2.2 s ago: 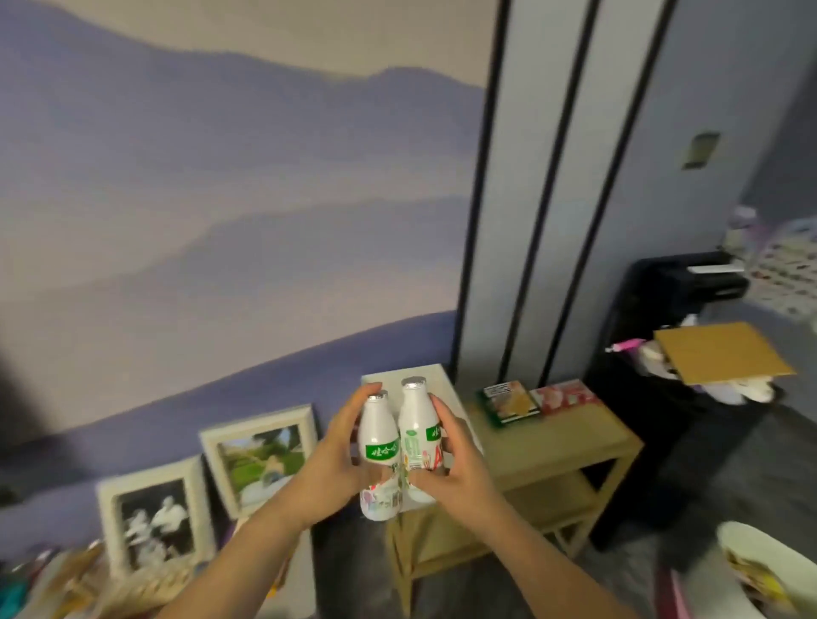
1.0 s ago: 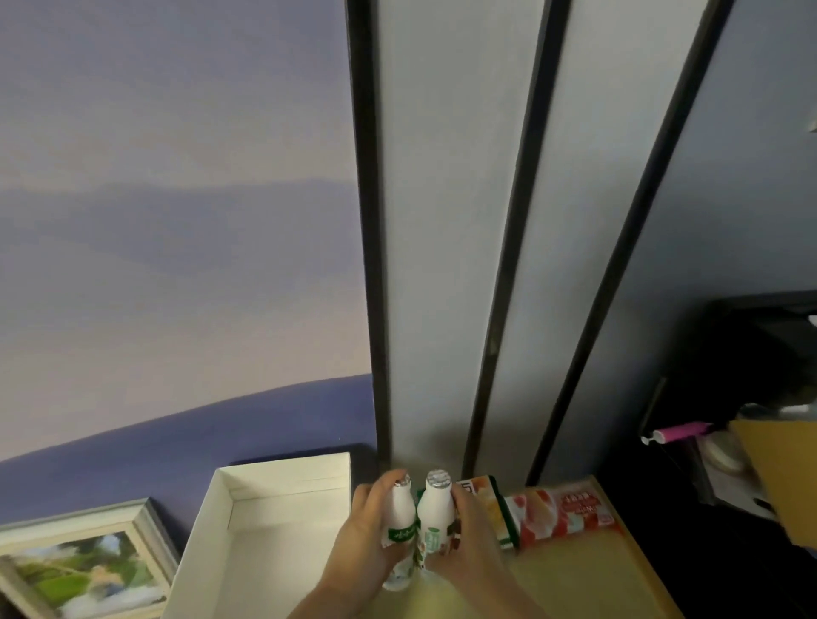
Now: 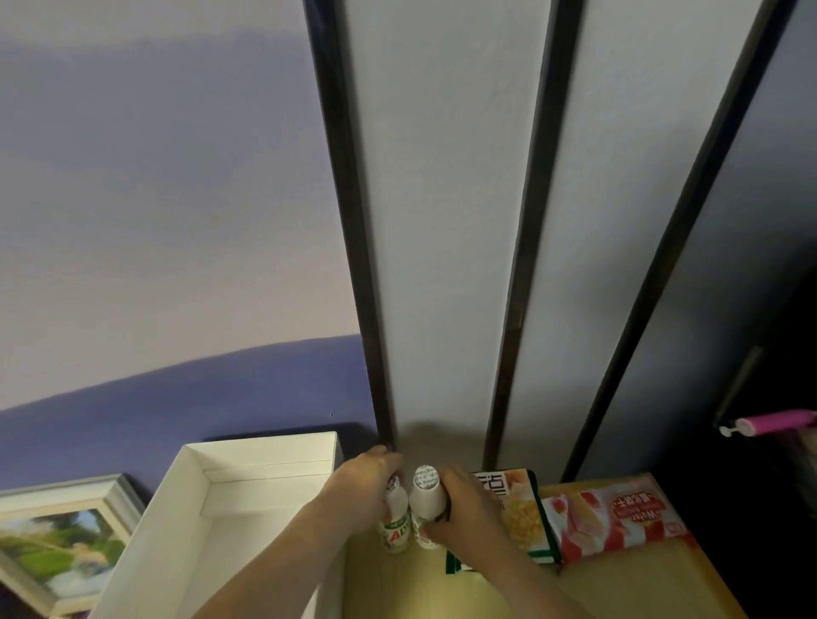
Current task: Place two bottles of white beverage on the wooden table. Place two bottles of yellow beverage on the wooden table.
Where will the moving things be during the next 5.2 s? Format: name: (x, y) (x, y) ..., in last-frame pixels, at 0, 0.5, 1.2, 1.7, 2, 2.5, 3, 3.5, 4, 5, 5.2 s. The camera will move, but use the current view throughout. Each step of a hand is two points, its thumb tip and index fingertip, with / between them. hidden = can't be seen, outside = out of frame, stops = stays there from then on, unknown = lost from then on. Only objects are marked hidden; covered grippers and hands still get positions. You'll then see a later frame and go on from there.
left hand: (392, 509)/(402, 477) (380, 524)/(398, 478) outside unknown
right hand: (420, 530)/(427, 488) (426, 543)/(441, 470) outside/(469, 612) outside unknown

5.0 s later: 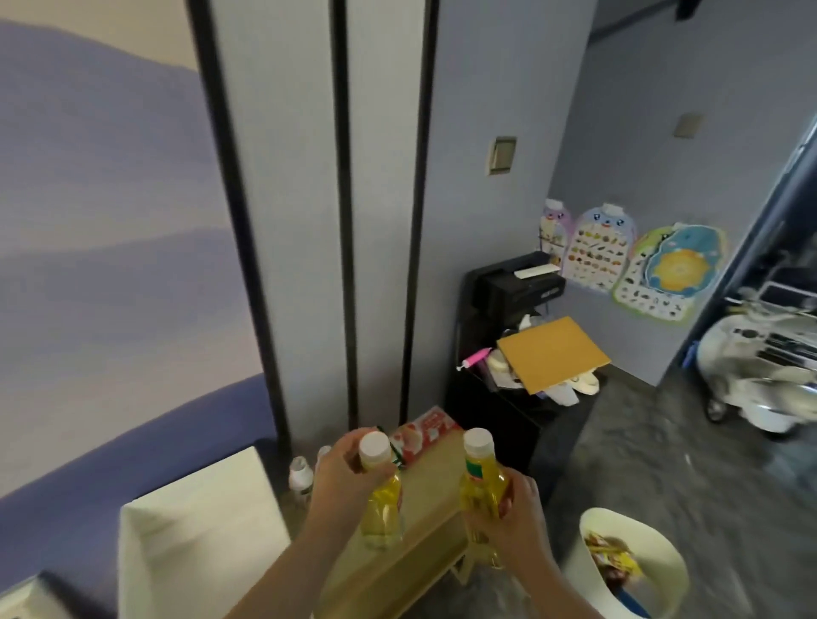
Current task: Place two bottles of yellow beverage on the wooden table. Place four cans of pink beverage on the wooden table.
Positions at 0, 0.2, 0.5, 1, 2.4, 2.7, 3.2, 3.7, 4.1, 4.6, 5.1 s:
yellow drink bottle with white cap: (380, 495) (421, 461) (449, 430) (443, 432) stops
yellow drink bottle with white cap: (483, 498) (503, 457) (492, 411) (461, 418) stops
left hand: (399, 471)/(380, 438) (444, 440)/(426, 413) (465, 412)/(445, 393) (459, 416)/(441, 398) outside/(238, 561) outside unknown
right hand: (458, 514)/(488, 478) (490, 471)/(510, 440) (481, 421)/(495, 402) (460, 427)/(458, 404) (494, 585)/(506, 506) outside outside outside outside outside outside

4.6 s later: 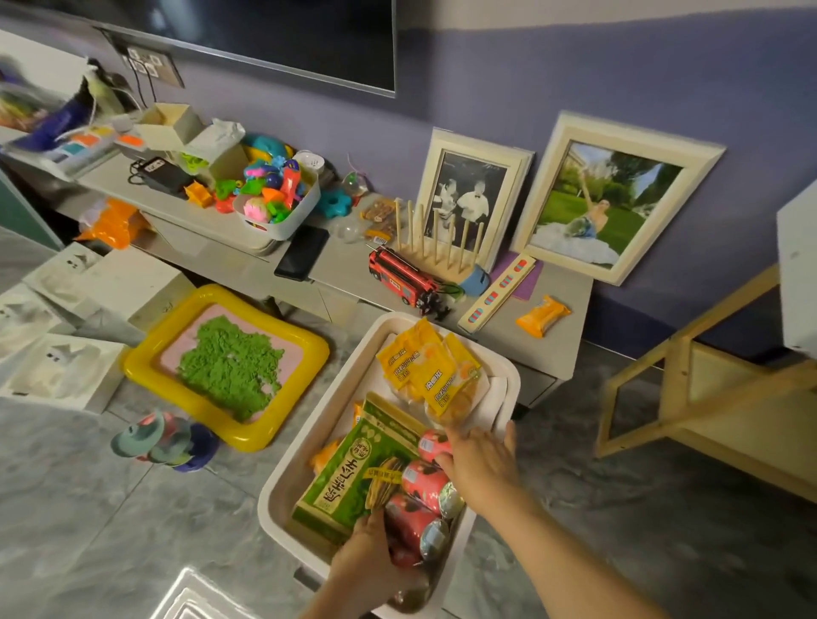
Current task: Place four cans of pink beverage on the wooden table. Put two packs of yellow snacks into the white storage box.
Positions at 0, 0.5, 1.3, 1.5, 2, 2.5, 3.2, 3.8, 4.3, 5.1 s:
four-pack of pink cans: (425, 504) (525, 460) outside outside outside outside outside outside stops
left hand: (432, 574)/(384, 500) (489, 534)/(493, 480) outside outside outside outside outside outside outside (368, 391)/(345, 320)
right hand: (441, 446)/(450, 424) (568, 429)/(574, 387) unknown

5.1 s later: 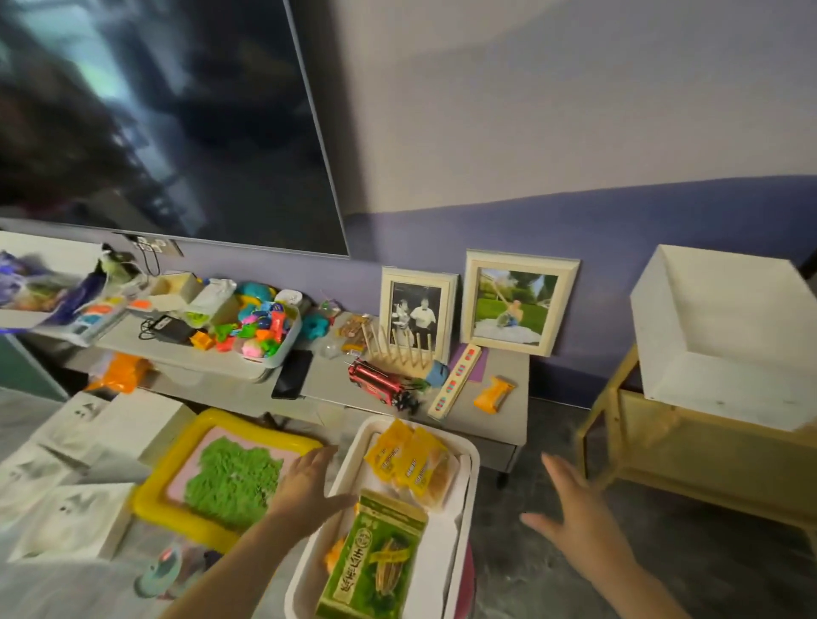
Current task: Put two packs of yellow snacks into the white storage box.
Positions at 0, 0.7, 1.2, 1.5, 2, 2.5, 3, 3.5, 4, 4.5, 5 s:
yellow snack pouch: (394, 452) (388, 449) (398, 457) (386, 454) (514, 471) outside outside (732, 239) (721, 285) (702, 286) (699, 287)
yellow snack pouch: (426, 468) (412, 469) (430, 486) (436, 477) (735, 543) outside outside outside (738, 322) stops
left hand: (356, 493)/(334, 442) (382, 456)/(368, 429) (377, 454)/(378, 469) (377, 457)/(377, 468) (510, 432)/(488, 442) outside outside (736, 204)/(749, 208) (725, 260)/(732, 258) (716, 252)/(708, 235) (656, 299)/(635, 270)
right hand: (518, 511)/(545, 449) (406, 458)/(410, 418) (423, 457)/(422, 449) (450, 469)/(454, 469) (760, 525)/(780, 519) outside outside outside (772, 278)/(781, 276) (795, 264)/(798, 249) outside

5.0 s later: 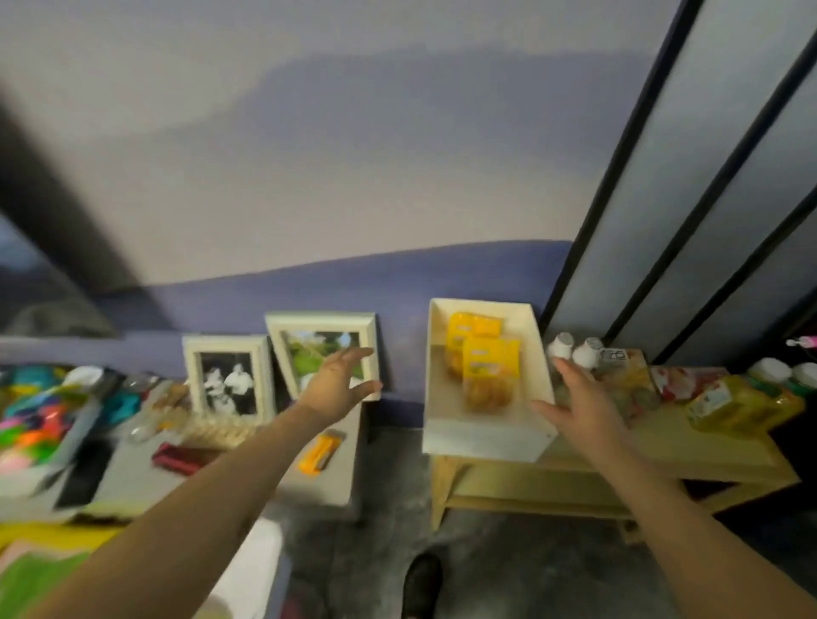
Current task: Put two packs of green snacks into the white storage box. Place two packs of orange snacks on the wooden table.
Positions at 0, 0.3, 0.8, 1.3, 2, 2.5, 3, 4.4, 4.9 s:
stacked green sunflower seed packs: outside outside outside outside outside (323, 441) (485, 333) (471, 380) (471, 380)
left hand: (380, 384)/(370, 351) (217, 538)/(206, 498) outside outside outside/(105, 607) (276, 409)/(281, 401) (459, 311)/(465, 307) (84, 572)/(86, 527) outside
right hand: (529, 403)/(555, 361) (428, 513)/(448, 452) outside/(220, 566) outside/(206, 599) outside/(210, 558) (334, 454)/(365, 394) (507, 347)/(530, 300) (253, 538)/(291, 472) outside/(159, 606)

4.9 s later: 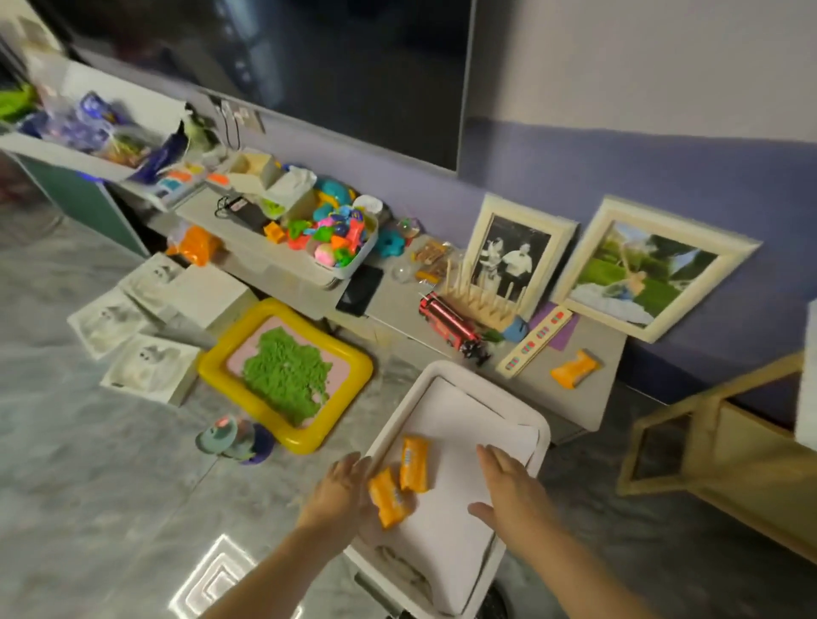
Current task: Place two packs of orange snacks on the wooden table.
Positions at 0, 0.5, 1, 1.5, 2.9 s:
small orange snack pack: (388, 498) (393, 500) (398, 513) (602, 465) outside
small orange snack pack: (414, 463) (412, 463) (435, 486) (700, 523) outside
left hand: (380, 497)/(372, 447) (405, 537)/(389, 484) (394, 541)/(382, 485) (666, 518)/(567, 419) outside
right hand: (466, 497)/(480, 437) (418, 494)/(416, 430) (428, 501)/(436, 439) (661, 550)/(722, 493) outside

